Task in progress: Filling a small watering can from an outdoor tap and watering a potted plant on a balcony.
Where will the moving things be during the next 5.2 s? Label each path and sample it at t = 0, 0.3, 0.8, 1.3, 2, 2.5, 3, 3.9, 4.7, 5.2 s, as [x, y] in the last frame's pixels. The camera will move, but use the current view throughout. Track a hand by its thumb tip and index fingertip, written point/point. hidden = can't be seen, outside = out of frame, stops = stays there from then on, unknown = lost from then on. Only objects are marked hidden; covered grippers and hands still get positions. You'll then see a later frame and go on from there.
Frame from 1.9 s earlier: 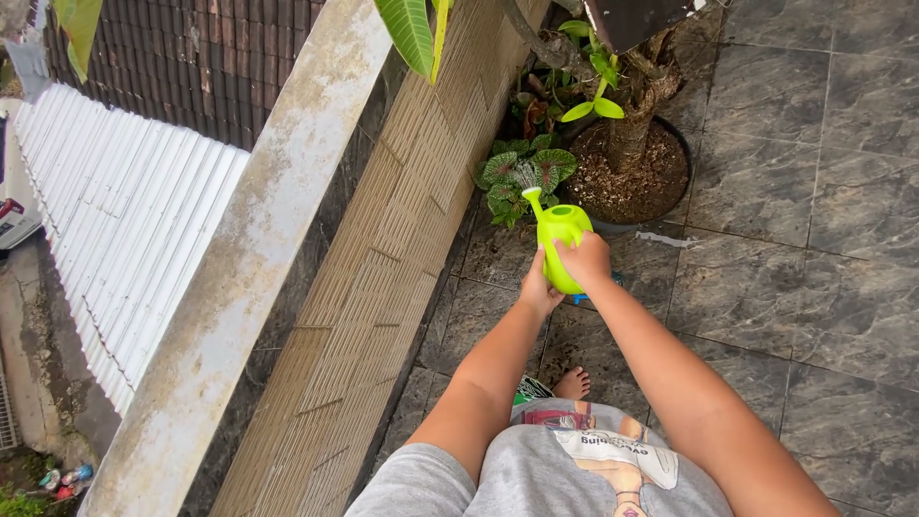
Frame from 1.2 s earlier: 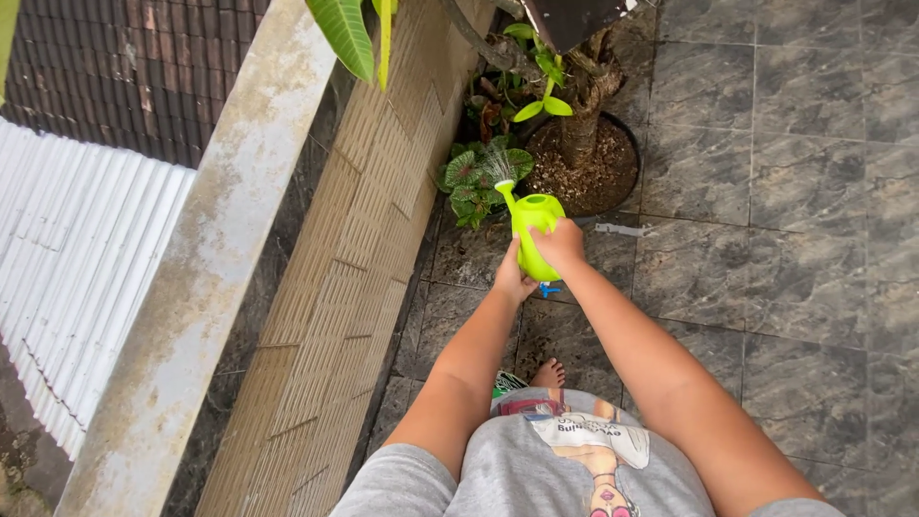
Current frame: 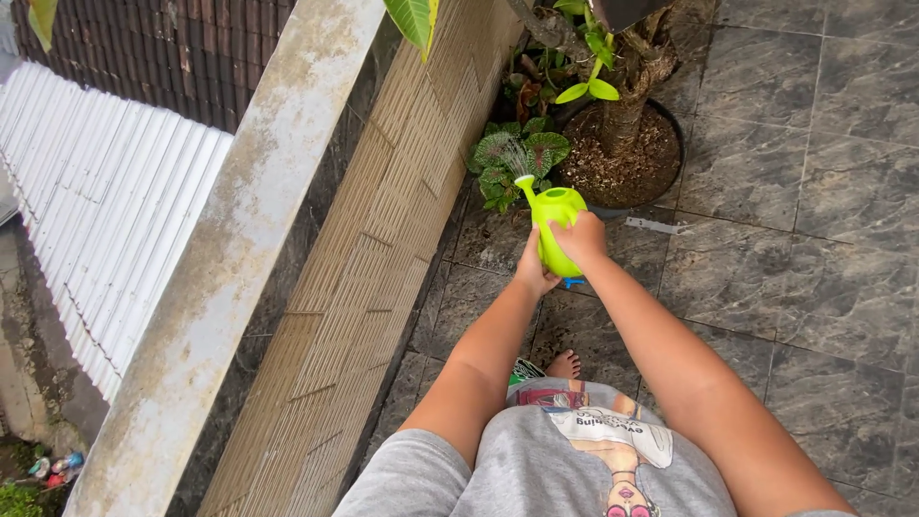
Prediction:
lime green watering can: [559, 227] [579, 229] [627, 249] [645, 244] [586, 235] [556, 213] [560, 224] [565, 212] [566, 217] [569, 234]
left hand: [537, 224]/[547, 246] [558, 223]/[562, 245] [608, 239]/[600, 263] [628, 235]/[615, 258] [567, 228]/[557, 255] [537, 211]/[530, 237] [541, 223]/[536, 248] [545, 210]/[540, 234] [546, 215]/[542, 239] [549, 230]/[541, 257]
right hand: [553, 220]/[568, 230] [574, 222]/[588, 233] [623, 239]/[638, 254] [644, 232]/[657, 247] [581, 223]/[596, 234] [550, 203]/[566, 214] [554, 212]/[572, 222] [562, 205]/[575, 216] [562, 206]/[576, 218] [564, 220]/[578, 231]

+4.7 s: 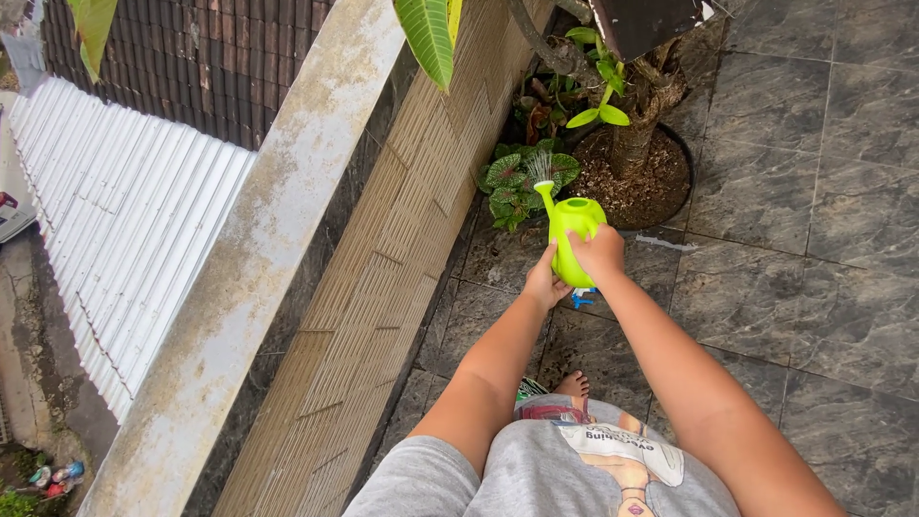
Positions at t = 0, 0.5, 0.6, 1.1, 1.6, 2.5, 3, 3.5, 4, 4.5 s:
lime green watering can: [576, 238] [578, 255] [580, 248] [580, 258] [581, 245] [580, 247] [580, 240] [581, 257] [590, 244] [629, 250]
left hand: [556, 237]/[551, 260] [558, 251]/[550, 277] [560, 244]/[550, 269] [561, 254]/[549, 281] [560, 244]/[550, 268] [559, 246]/[550, 272] [559, 238]/[549, 264] [562, 255]/[553, 280] [570, 243]/[557, 269] [610, 244]/[595, 270]
right hand: [572, 228]/[585, 240] [573, 242]/[588, 253] [575, 237]/[589, 249] [574, 246]/[590, 258] [576, 235]/[590, 248] [574, 237]/[589, 250] [575, 231]/[589, 244] [577, 245]/[592, 256] [584, 233]/[600, 245] [627, 238]/[643, 251]

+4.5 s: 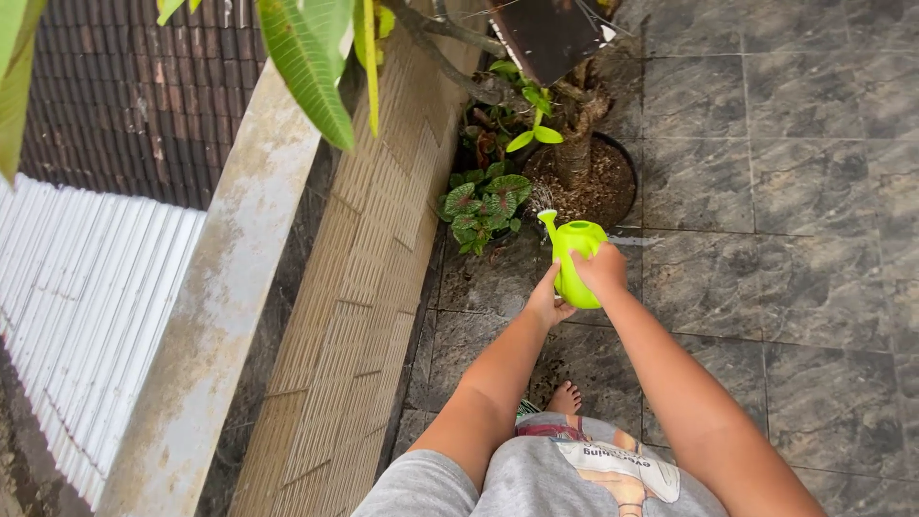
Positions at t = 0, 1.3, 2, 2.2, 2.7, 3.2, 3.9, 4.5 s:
lime green watering can: [579, 261] [639, 243] [617, 212] [616, 215] [639, 235] [634, 243] [484, 297] [364, 515]
left hand: [560, 258]/[554, 284] [616, 246]/[617, 273] [593, 218]/[597, 241] [593, 221]/[597, 247] [616, 235]/[615, 263] [612, 239]/[605, 264] [448, 310]/[480, 310] outside/[375, 503]
right hand: [573, 251]/[590, 260] [631, 235]/[651, 240] [610, 204]/[630, 208] [612, 205]/[630, 210] [633, 224]/[655, 231] [633, 234]/[651, 247] [486, 305]/[516, 307] outside/[375, 497]

